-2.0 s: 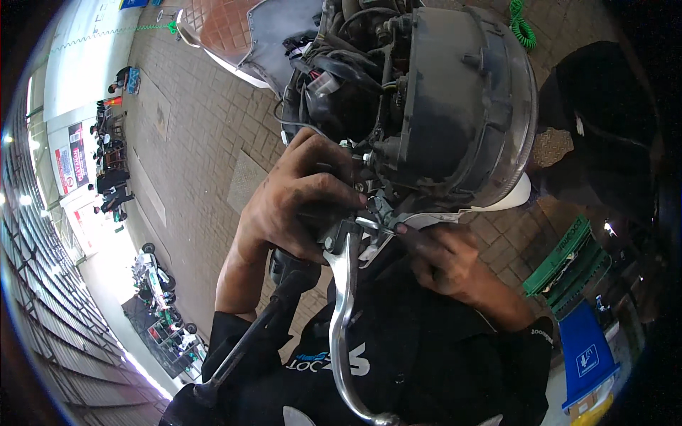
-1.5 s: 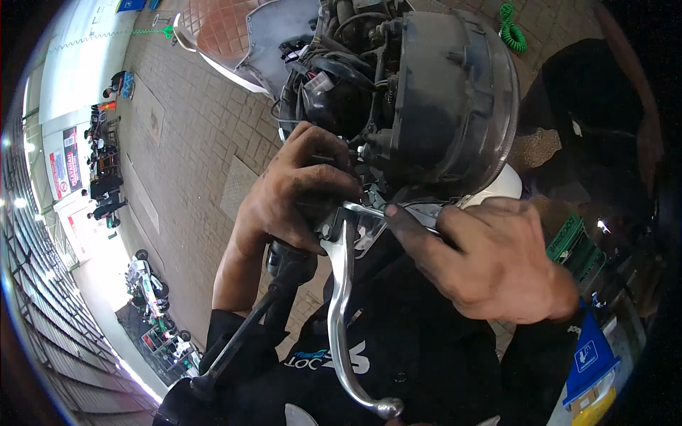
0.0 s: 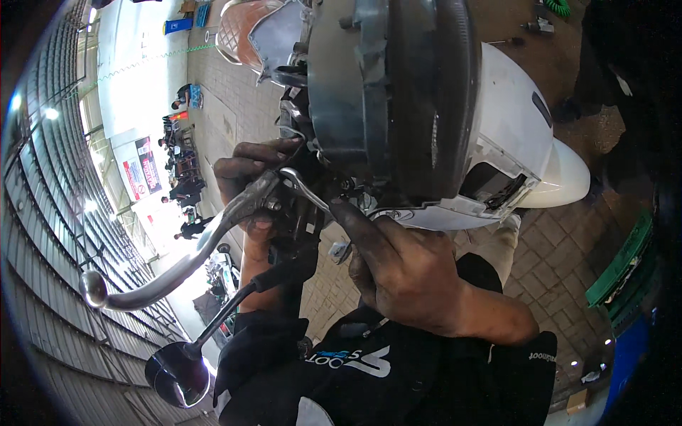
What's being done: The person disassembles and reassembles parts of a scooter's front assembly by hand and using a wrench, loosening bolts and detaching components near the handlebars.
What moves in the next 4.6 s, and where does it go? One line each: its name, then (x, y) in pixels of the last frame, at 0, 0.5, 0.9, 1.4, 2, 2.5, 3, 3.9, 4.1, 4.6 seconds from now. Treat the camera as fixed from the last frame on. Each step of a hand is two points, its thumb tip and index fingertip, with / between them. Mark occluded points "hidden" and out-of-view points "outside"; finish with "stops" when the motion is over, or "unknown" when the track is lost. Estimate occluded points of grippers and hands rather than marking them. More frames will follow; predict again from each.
silver open-end wrench: (318, 200) (309, 196) (304, 187) (424, 210) (519, 337) (454, 237) (411, 191) (360, 207) (342, 204) (329, 211)
left hand: (264, 237)/(256, 161) (269, 233)/(260, 165) (275, 227)/(263, 165) (322, 248)/(328, 202) (330, 191)/(354, 180) (329, 190)/(350, 180) (343, 238)/(310, 145) (303, 211)/(290, 157) (293, 230)/(282, 171) (289, 211)/(278, 192)
right hand: (367, 259)/(342, 204) (352, 254)/(334, 197) (351, 243)/(331, 189) (488, 245)/(471, 208) (503, 358)/(506, 303) (464, 280)/(462, 242) (436, 224)/(428, 193) (402, 244)/(392, 210) (387, 245)/(371, 205) (375, 257)/(341, 213)

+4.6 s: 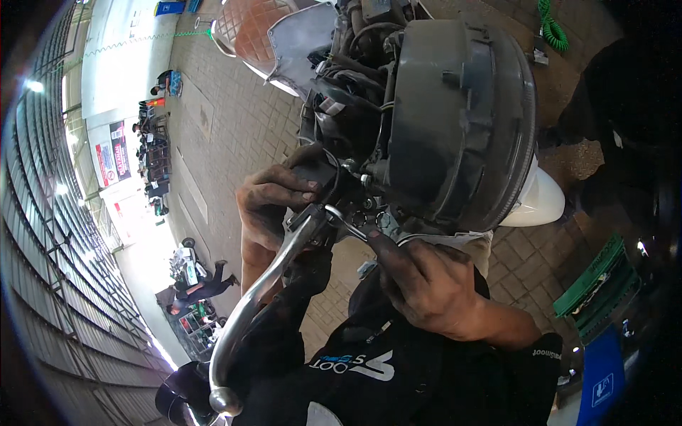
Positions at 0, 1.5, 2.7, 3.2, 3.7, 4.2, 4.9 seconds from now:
silver open-end wrench: (354, 229) (335, 217) (295, 201) (335, 190) (376, 180) (568, 252) (280, 321)
handlebar cover with instrument panel: (300, 45) (300, 45) (300, 45) (300, 45) (300, 45) (300, 45) (327, 89)
left hand: (314, 227)/(304, 206) (308, 254)/(317, 195) (321, 242)/(312, 199) (323, 236)/(310, 195) (336, 227)/(326, 175) (314, 168)/(321, 138) (301, 185)/(306, 164)
right hand: (391, 272)/(373, 233) (382, 264)/(362, 229) (334, 222)/(343, 213) (326, 211)/(340, 205) (436, 219)/(431, 190) (550, 263)/(561, 236) (283, 314)/(267, 306)

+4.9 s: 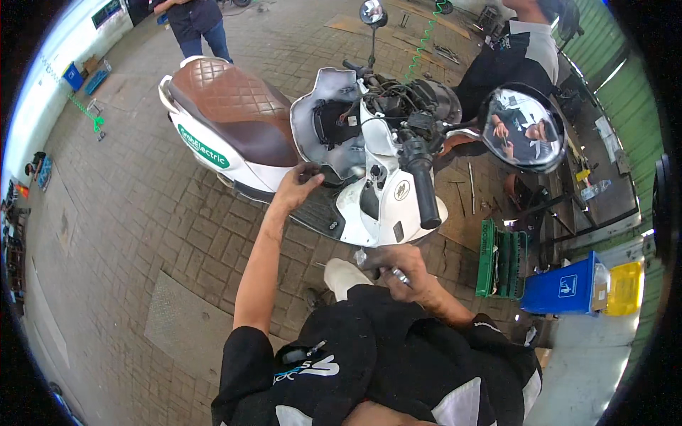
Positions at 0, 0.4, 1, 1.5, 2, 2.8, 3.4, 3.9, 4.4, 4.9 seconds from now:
silver open-end wrench: (392, 272) (353, 209) (366, 139) (394, 134) (354, 93) (376, 148) (380, 148) (383, 157) (380, 143) (383, 141)
handlebar cover with instrument panel: (327, 124) (329, 117) (334, 124) (333, 106) stops
black wire with white connector: hidden hidden (379, 158) (384, 120) (360, 88) (383, 145) (386, 146) (389, 154) (387, 139) (383, 136)
left hand: (324, 177)/(318, 168) (355, 165)/(346, 139) (347, 155)/(344, 152) (380, 79)/(384, 78) (385, 85)/(396, 80) (360, 130)/(366, 125) (388, 106)/(391, 101) (386, 120)/(391, 119) (383, 96)/(383, 93) (386, 86)/(383, 83)
right hand: (385, 268)/(367, 265) (344, 208)/(332, 195) (357, 140)/(358, 121) (394, 127)/(398, 120) (364, 83)/(383, 89) (383, 156)/(395, 140) (380, 150)/(396, 142) (387, 161)/(401, 148) (382, 145)/(398, 133) (385, 144)/(391, 134)

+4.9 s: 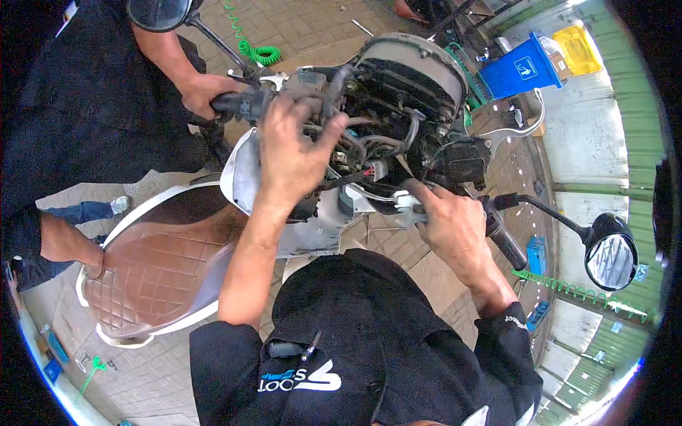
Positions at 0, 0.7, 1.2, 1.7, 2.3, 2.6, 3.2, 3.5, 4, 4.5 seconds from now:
silver open-end wrench: (416, 210) (416, 204) (408, 210) (404, 198) (395, 203) (406, 181) (387, 142) (382, 148) (376, 158) (371, 151)
handlebar cover with instrument panel: (296, 209) (278, 179) (298, 206) (331, 226) stops
left hand: (341, 121)/(322, 111) (344, 204)/(324, 187) (375, 222)/(374, 214) (363, 158)/(366, 147) (348, 156)/(355, 140) (346, 139)/(343, 124) (349, 143)/(359, 131) (343, 149)/(353, 130) (346, 143)/(355, 130) (340, 142)/(351, 133)
right hand: (423, 213)/(411, 186) (424, 206)/(417, 173) (422, 199)/(400, 174) (421, 194)/(404, 168) (416, 192)/(402, 174) (424, 193)/(416, 163) (396, 148)/(380, 125) (382, 173)/(366, 156) (400, 146)/(384, 121) (394, 147)/(376, 134)

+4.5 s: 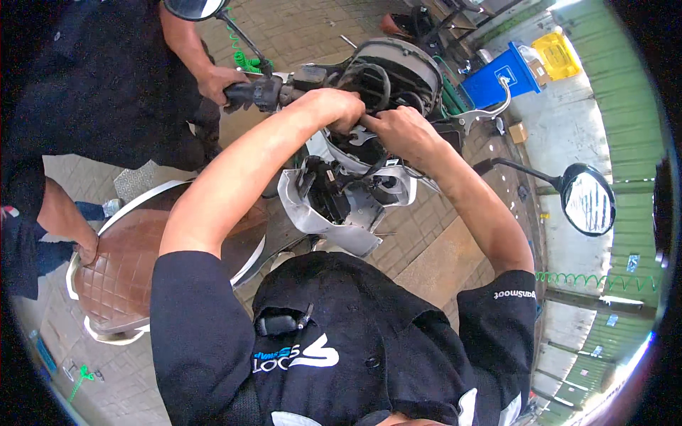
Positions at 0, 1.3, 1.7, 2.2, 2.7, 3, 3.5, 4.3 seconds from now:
silver open-end wrench: (363, 135) (376, 122) (375, 123) (375, 127) (363, 131) stops
left hand: (336, 130)/(345, 124) (347, 128)/(356, 123) (349, 127)/(357, 120) (350, 130)/(355, 119) (334, 132)/(344, 119) (337, 130)/(351, 114) stops

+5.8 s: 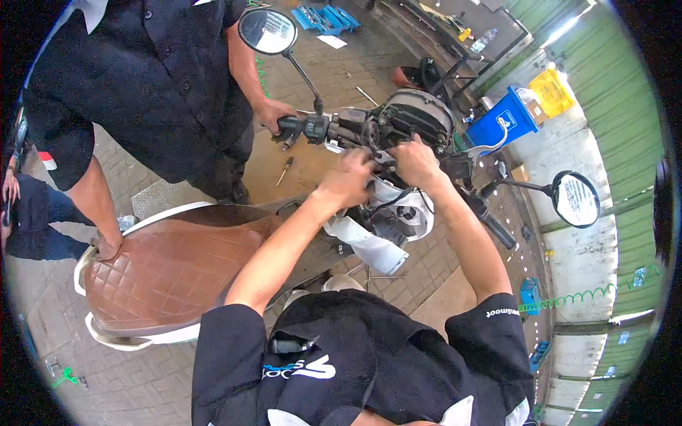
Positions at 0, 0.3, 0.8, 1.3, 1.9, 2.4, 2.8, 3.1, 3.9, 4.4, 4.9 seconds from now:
silver open-end wrench: (386, 162) (381, 159) (376, 124) (368, 128) (372, 130) (369, 142) (371, 144) (374, 140) (373, 148) (372, 153) (509, 174)
left hand: (370, 185)/(372, 160) (335, 159)/(349, 142) (331, 158)/(341, 141) (335, 157)/(344, 141) (336, 164)/(347, 141) (340, 162)/(351, 144) (340, 170)/(350, 147) (340, 168)/(354, 146) (343, 170)/(350, 149) (346, 166)/(348, 157) (375, 179)/(375, 150)
right hand: (401, 162)/(396, 160) (397, 162)/(392, 159) (388, 131)/(385, 115) (371, 140)/(373, 128) (364, 142)/(366, 131) (373, 148)/(372, 136) (376, 142)/(370, 136) (377, 150)/(372, 139) (384, 157)/(369, 145) (386, 157)/(373, 149) (484, 171)/(475, 165)

